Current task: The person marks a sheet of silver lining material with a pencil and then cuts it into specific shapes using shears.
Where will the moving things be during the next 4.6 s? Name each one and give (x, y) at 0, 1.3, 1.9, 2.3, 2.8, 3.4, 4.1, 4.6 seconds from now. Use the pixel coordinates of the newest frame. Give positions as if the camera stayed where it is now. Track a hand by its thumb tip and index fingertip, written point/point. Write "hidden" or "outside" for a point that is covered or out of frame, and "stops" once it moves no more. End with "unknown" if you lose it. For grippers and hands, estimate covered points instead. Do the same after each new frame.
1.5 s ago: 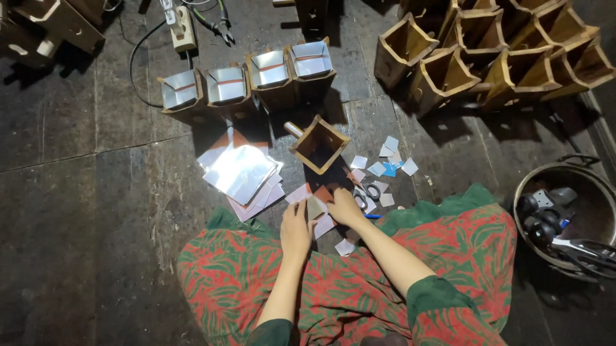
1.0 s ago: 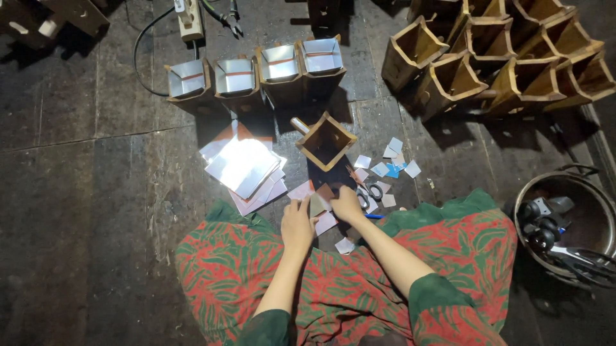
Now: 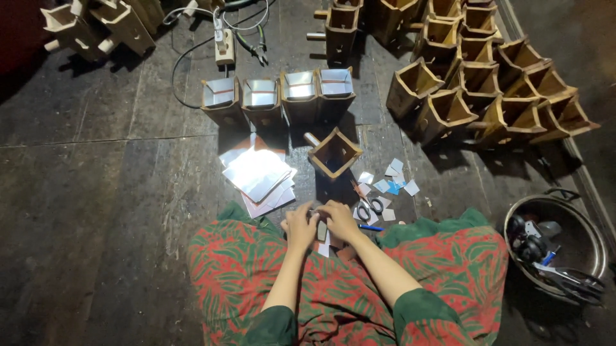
small square wooden block: (321, 231) (323, 222) (324, 223) (325, 222) (325, 219) (307, 217) (324, 228) (323, 227)
left hand: (318, 215)/(313, 203) (326, 236)/(317, 213) (326, 236)/(319, 214) (326, 235)/(319, 213) (329, 234)/(308, 206) (321, 216)/(293, 217) (327, 239)/(319, 222) (327, 238)/(318, 216)
right hand: (326, 217)/(316, 210) (339, 211)/(336, 206) (334, 211)/(334, 206) (338, 211)/(335, 207) (342, 202)/(338, 197) (329, 219)/(340, 210) (343, 215)/(338, 209) (344, 218)/(337, 213)

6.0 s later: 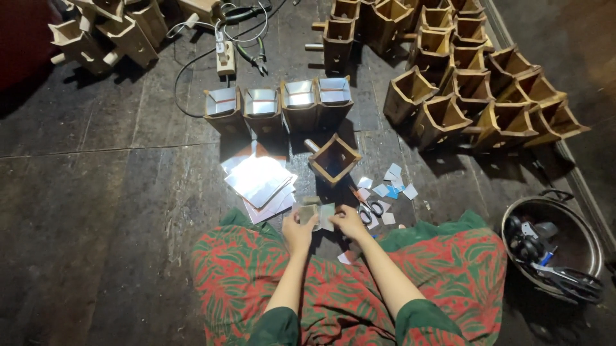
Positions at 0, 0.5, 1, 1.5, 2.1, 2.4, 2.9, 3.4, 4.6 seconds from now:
folded silver liner: (322, 215) (328, 219) (329, 220) (329, 220) (326, 222) (325, 220) (321, 212) (318, 210) (349, 173)
small square wooden block: (308, 215) (322, 224) (325, 225) (326, 226) (325, 227) (324, 225) hidden hidden (312, 213)
left hand: (317, 217)/(298, 212) (326, 235)/(314, 216) (327, 235)/(316, 216) (327, 234)/(316, 216) (326, 234)/(317, 217) (325, 233)/(313, 212) (310, 229)/(307, 222) (304, 218)/(297, 205) (328, 217)/(312, 207)
right hand: (329, 218)/(333, 213) (342, 215)/(340, 211) (340, 216)/(340, 214) (341, 215)/(341, 213) (333, 214)/(331, 212) (333, 213)/(334, 216) (342, 209)/(338, 200) (329, 205)/(331, 193) (338, 186)/(353, 170)

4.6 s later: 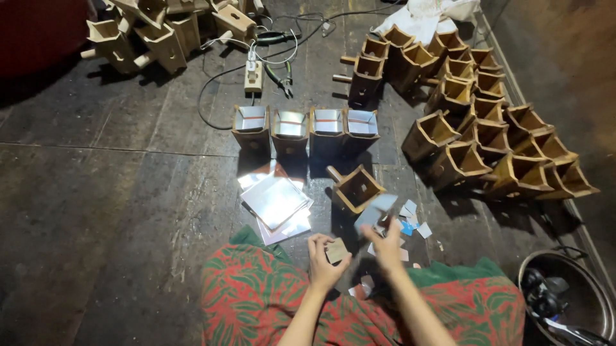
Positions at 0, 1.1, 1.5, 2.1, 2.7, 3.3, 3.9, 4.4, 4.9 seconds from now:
folded silver liner: (375, 213) (361, 191) (358, 187) (358, 193) (354, 185) (359, 208) (358, 207) (343, 204) (182, 167)
small square wooden block: (336, 252) (339, 257) (340, 258) (341, 268) (343, 268) (331, 256) stops
wooden holder with peg: (356, 191) (356, 191) (356, 191) (356, 191) (356, 191) (356, 211) (355, 210) (341, 208) (183, 171)
left hand: (349, 256)/(333, 243) (334, 250)/(324, 240) (337, 250)/(327, 240) (340, 258)/(329, 247) (341, 260)/(333, 251) (344, 196)/(345, 198) (346, 195)/(348, 200) (333, 198)/(322, 182) (169, 160)/(178, 145)
right hand: (364, 225)/(379, 210) (352, 206)/(379, 191) (348, 202)/(375, 191) (348, 212)/(375, 198) (344, 206)/(363, 184) (373, 200)/(374, 199) (368, 202)/(372, 196) (413, 242)/(411, 234) (401, 247)/(401, 237)

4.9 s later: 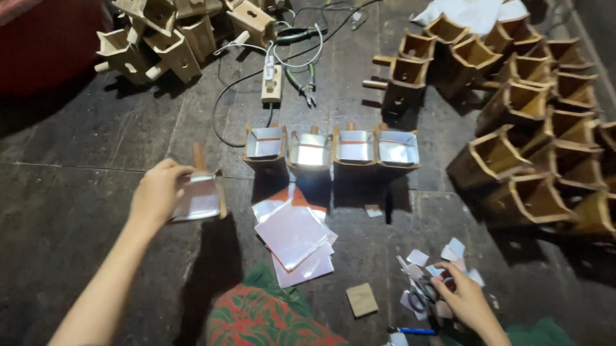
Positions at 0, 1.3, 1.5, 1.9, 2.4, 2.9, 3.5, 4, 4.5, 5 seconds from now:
folded silver liner: (195, 197) (220, 136) stops
wooden holder with peg: (198, 198) (222, 145) stops
wooden holder with peg: (525, 207) (525, 207) (513, 192) (489, 211) (378, 236) (365, 257) stops
blue pencil: (414, 331) (414, 331) (414, 331) (414, 331) (414, 331) (414, 331) (414, 331) (414, 331) (430, 301) (447, 270)
square silver sheet: (292, 235) (292, 235) (292, 235) (292, 235) (292, 235) (292, 235) (285, 216) (277, 216) (267, 207) (269, 214)
right hand: (434, 282)/(433, 270) (504, 231)/(504, 197) (524, 225)/(527, 210) (492, 248)/(496, 240) (359, 252)/(351, 233) (338, 258)/(345, 257) (406, 288)/(411, 280) (405, 297)/(403, 291) (387, 288)/(387, 290) (435, 269)/(437, 267)

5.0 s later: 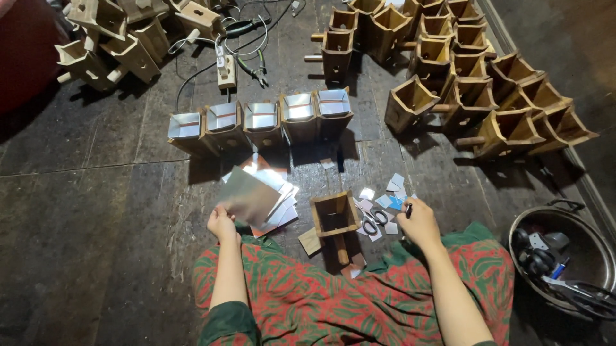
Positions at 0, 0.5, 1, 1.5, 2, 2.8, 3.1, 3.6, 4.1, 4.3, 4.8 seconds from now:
blue pencil: (408, 210) (390, 209) (389, 208) (389, 211) (390, 213) (399, 212) (421, 201) (383, 202) (377, 201) (386, 203) (420, 190)
square silver sheet: (247, 198) (259, 214) (261, 201) (269, 201) (266, 214) (274, 223) (284, 211) (350, 235) (354, 242) (355, 242) (351, 239)
left hand: (219, 204)/(220, 206) (227, 200)/(226, 202) (288, 209)/(244, 196) (282, 216)/(247, 191) (264, 214)/(240, 197) (259, 212)/(256, 206) (259, 205)/(266, 189) (326, 227)/(306, 210) (325, 232)/(318, 217) stops
right hand: (402, 216)/(403, 213) (390, 221)/(390, 216) (387, 220)/(389, 215) (388, 223)/(387, 219) (387, 223)/(387, 220) (392, 220)/(396, 222) (414, 203)/(409, 209) (371, 213)/(377, 221) (369, 218)/(380, 225) (377, 217)/(377, 221) (415, 190)/(408, 185)

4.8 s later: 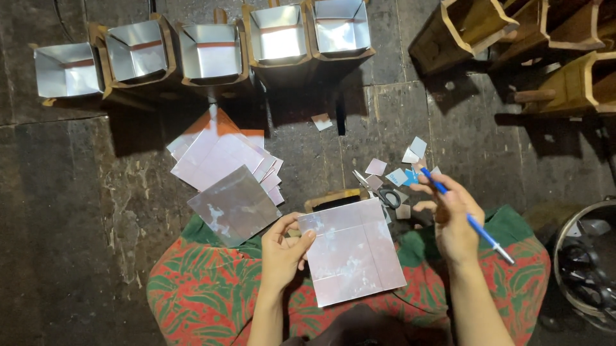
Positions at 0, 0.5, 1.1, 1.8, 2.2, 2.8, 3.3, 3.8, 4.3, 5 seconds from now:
blue pencil: (467, 215) (411, 249) (410, 247) (435, 248) (358, 241) (356, 240) (356, 241) (356, 232) (370, 241) (409, 233)
square silver sheet: (351, 252) (346, 254) (345, 257) (341, 254) (336, 261) (336, 262) (336, 261) (336, 260) (338, 261) (343, 254)
left hand: (312, 233)/(304, 217) (307, 231)/(299, 217) (307, 232)/(299, 219) (302, 232)/(293, 217) (303, 234)/(293, 218) (304, 235)/(294, 219) (303, 234)/(294, 219) (302, 234)/(293, 218) (304, 234)/(296, 220) (303, 235)/(286, 209)
right hand: (447, 191)/(433, 175) (370, 216)/(369, 216) (366, 218)/(367, 220) (374, 218)/(377, 220) (319, 230)/(317, 225) (315, 231)/(311, 233) (316, 236)/(315, 241) (316, 229)/(314, 236) (331, 227)/(321, 240) (368, 216)/(357, 224)

